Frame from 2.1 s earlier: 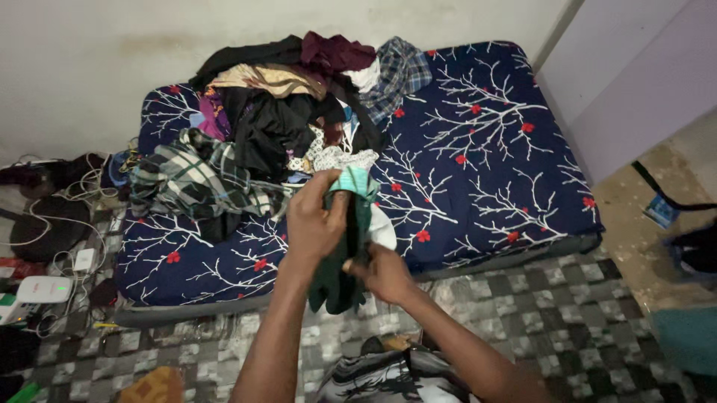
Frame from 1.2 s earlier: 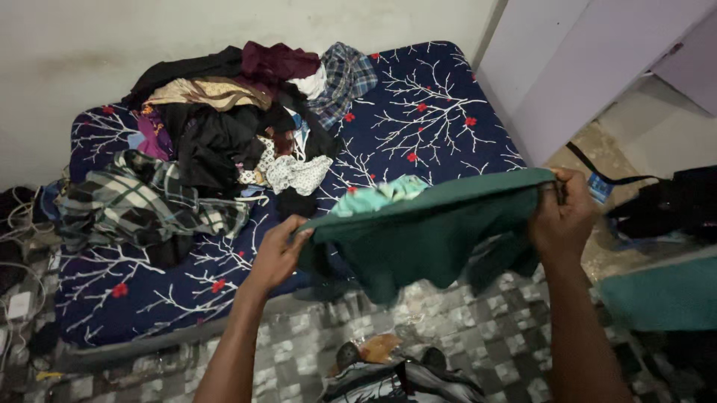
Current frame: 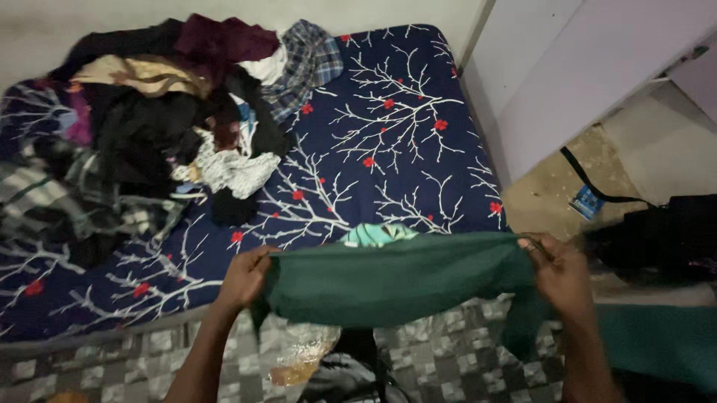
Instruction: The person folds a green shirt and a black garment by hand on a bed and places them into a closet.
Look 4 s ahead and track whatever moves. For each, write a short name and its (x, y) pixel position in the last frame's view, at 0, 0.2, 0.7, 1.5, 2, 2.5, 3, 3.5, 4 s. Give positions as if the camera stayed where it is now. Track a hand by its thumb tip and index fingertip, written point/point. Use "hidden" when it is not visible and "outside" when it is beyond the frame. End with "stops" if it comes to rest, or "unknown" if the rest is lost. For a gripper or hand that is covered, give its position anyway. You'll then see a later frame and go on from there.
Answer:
green shirt with palm tree print: (394, 278) (390, 225) (372, 151) (372, 175) (379, 183) (380, 177) (374, 162) (379, 172) (370, 162)
left hand: (267, 259)/(278, 256) (284, 198)/(284, 201) (309, 118)/(304, 112) (313, 213)/(311, 223) (316, 275)/(315, 277) (317, 181)/(315, 189) (279, 162)/(279, 163) (321, 133)/(313, 133) (317, 124)/(313, 130)
right hand: (522, 244)/(521, 238) (500, 187)/(508, 189) (433, 109)/(443, 113) (443, 195)/(449, 205) (460, 243)/(467, 255) (409, 189)/(413, 181) (425, 116)/(429, 103) (443, 114)/(450, 113) (375, 139)/(382, 122)

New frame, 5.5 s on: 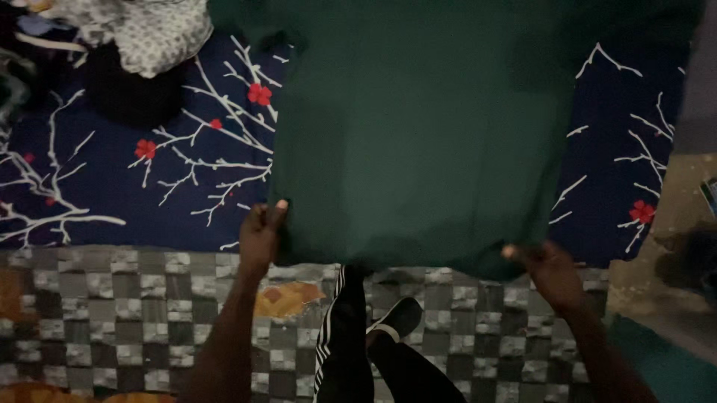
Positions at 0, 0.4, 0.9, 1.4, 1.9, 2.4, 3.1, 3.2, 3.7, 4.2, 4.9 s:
green shirt with palm tree print: (423, 112) (420, 133) (421, 113) (421, 111) (418, 113) (421, 126) (420, 143) (419, 145) (426, 120) (430, 99) (424, 87)
left hand: (285, 203)/(278, 215) (280, 264)/(280, 268) (259, 202)/(276, 199) (374, 258)/(369, 256) (391, 297)/(388, 293) (378, 234)/(348, 220) (267, 291)/(268, 283) (265, 290)/(268, 281) (284, 223)/(272, 219) (283, 193)/(275, 210) outside
right hand: (509, 246)/(521, 250) (532, 279)/(526, 265) (588, 231)/(580, 229) (455, 230)/(459, 227) (415, 318)/(421, 321) (472, 255)/(490, 247) (543, 308)/(542, 311) (547, 311)/(543, 311) (532, 249)/(543, 248) (445, 244)/(434, 243) (317, 234)/(326, 236)

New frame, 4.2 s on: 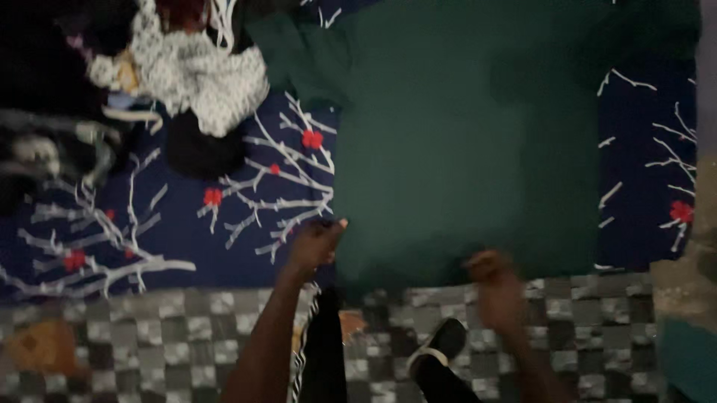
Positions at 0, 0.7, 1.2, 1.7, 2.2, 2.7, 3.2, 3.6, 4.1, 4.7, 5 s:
green shirt with palm tree print: (468, 129) (464, 120) (505, 131) (512, 157) (503, 152) (509, 127) (505, 123) (504, 113) (503, 112) (507, 109) (507, 99)
left hand: (339, 224)/(331, 241) (322, 51)/(328, 56) (443, 39)/(441, 35) (406, 217)/(399, 206) (406, 256)/(403, 258) (410, 220)/(398, 224) (405, 104)/(399, 123) (414, 61)/(409, 83) (413, 28)/(407, 48) (410, 9)/(401, 54) (410, 5)/(401, 51)
right hand: (495, 258)/(483, 258) (370, 260)/(377, 262) (452, 265)/(460, 266) (489, 270)/(483, 275) (470, 292)/(472, 276) (467, 197)/(474, 186) (446, 48)/(453, 42) (577, 45)/(575, 59) (577, 52)/(581, 64) (555, 66)/(562, 76) (534, 62)/(540, 61)

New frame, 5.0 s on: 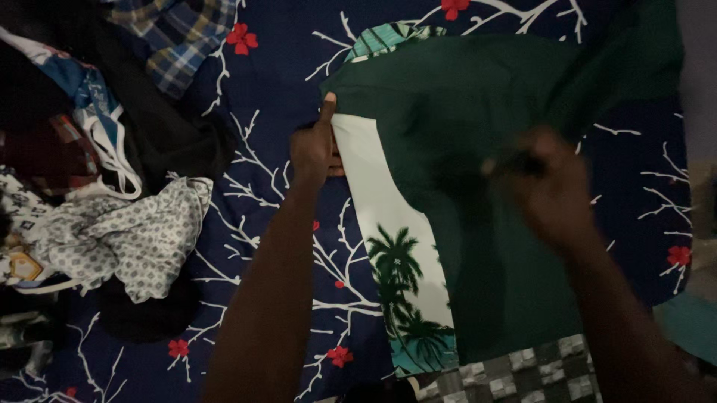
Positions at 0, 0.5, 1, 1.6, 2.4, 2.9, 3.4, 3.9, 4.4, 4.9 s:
green shirt with palm tree print: (473, 196) (468, 197) (468, 201) (478, 198) (487, 205) (476, 214) (444, 209) (437, 215) (452, 226) (444, 236)
left hand: (334, 97)/(338, 136) (323, 96)/(338, 135) (360, 199)/(341, 173) (437, 296)/(393, 265) (542, 141)/(531, 131) (440, 182)/(431, 164) (469, 320)/(452, 305) (467, 360)/(455, 359) (476, 385)/(458, 367) (521, 306)/(493, 279)
right hand: (498, 171)/(504, 166) (419, 296)/(412, 276) (478, 249)/(482, 234) (530, 288)/(543, 274) (586, 377)/(580, 347) outside/(505, 394) (525, 329)/(528, 314) (534, 346)/(525, 347) (529, 375)/(522, 354) (527, 349)/(520, 332)

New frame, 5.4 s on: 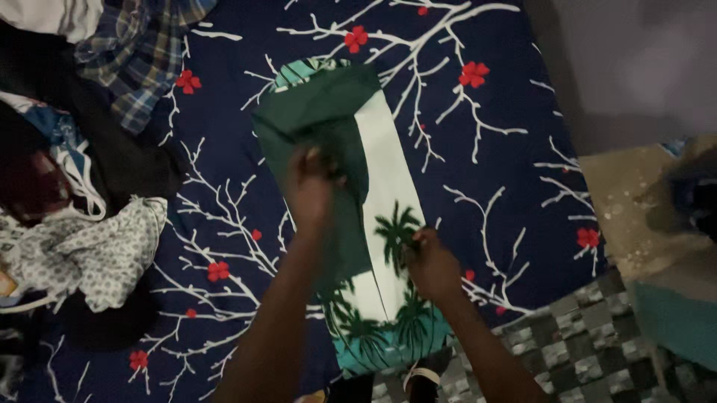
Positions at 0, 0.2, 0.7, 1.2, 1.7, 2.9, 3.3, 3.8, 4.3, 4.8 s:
green shirt with palm tree print: (353, 213) (354, 206) (347, 207) (351, 203) (344, 195) (350, 197) (348, 199) (359, 206) (378, 264) (388, 304)
left hand: (319, 154)/(322, 151) (289, 152)/(278, 151) (254, 192)/(239, 176) (271, 204)/(268, 196) (392, 237)/(391, 198) (352, 252)/(334, 233) (348, 267)/(332, 251) (344, 336)/(334, 340) outside outside
right hand: (408, 248)/(419, 236) (399, 218)/(405, 205) (376, 121)/(376, 89) (375, 126)/(380, 80) (370, 96)/(383, 87) (409, 204)/(429, 180) (421, 228)/(439, 198) (432, 321)/(452, 316) outside/(470, 378) outside

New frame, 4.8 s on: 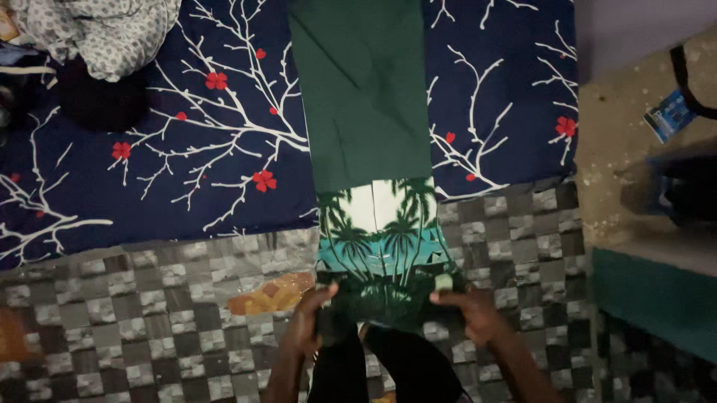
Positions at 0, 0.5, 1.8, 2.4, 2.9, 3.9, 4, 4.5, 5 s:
green shirt with palm tree print: (370, 151) (356, 72) (363, 89) (372, 159) (356, 110) (417, 146) (464, 149) (509, 268) outside
left hand: (331, 295)/(327, 291) (269, 54)/(310, 58) (318, 138)/(319, 152) (323, 213)/(339, 221) (304, 116)/(311, 116) (332, 110)/(388, 108) (349, 96)/(418, 93) (384, 232)/(396, 229) (460, 312)/(502, 227)
right hand: (463, 322)/(439, 295) (444, 54)/(421, 65) (401, 134)/(419, 141) (444, 194)/(443, 174) (411, 68)/(415, 77) (581, 77)/(556, 60) (710, 38)/(679, 14) (687, 273)/(655, 207) outside

